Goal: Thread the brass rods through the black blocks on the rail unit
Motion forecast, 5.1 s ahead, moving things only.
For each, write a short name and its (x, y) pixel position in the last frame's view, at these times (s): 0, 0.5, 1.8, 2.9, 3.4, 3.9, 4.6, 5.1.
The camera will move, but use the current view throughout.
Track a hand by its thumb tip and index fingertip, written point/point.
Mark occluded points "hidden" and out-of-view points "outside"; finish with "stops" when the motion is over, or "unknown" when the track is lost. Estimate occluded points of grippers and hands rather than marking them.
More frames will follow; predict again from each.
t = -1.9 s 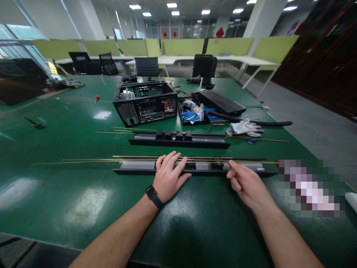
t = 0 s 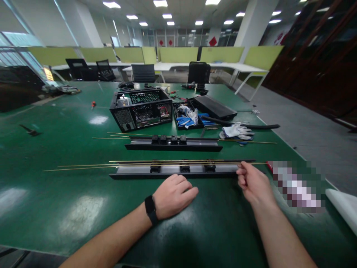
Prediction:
long thin brass rod: (159, 165) (162, 165) (157, 165) (145, 165) (150, 165) (147, 164) (144, 164) (160, 165)
left hand: (197, 198)/(197, 191) (206, 203)/(194, 203) (182, 176)/(187, 162) (176, 172)/(178, 160) stops
right hand: (240, 159)/(241, 165) (240, 160)/(242, 165) (242, 162)/(242, 165) (227, 161)/(226, 167) (241, 160)/(243, 165) unknown

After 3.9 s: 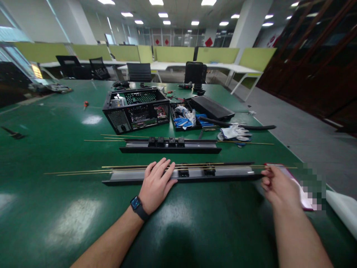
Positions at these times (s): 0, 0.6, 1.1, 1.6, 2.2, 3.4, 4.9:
long thin brass rod: (143, 169) (140, 169) (156, 169) (176, 167) (141, 170) (175, 168) (134, 170)

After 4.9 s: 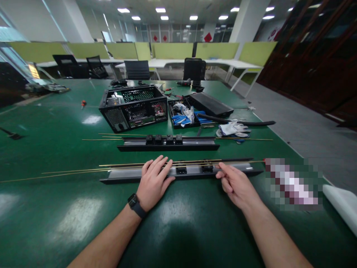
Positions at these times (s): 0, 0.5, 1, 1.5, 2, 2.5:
long thin brass rod: (131, 167) (170, 166) (174, 165) (135, 168) (134, 167) (173, 165)
right hand: (219, 162)/(219, 168) (255, 160)/(257, 164) (253, 160)/(253, 164) (221, 161)/(219, 168) (221, 161)/(219, 168) (255, 158)/(258, 164)

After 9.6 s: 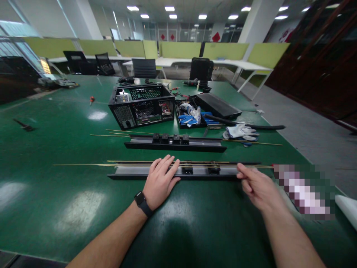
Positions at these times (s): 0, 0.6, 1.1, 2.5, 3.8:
long thin brass rod: hidden (183, 167) (179, 166) (149, 165) (141, 165)

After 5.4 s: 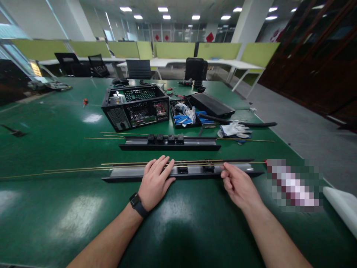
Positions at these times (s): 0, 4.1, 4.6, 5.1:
long thin brass rod: (157, 165) hidden hidden (212, 162)

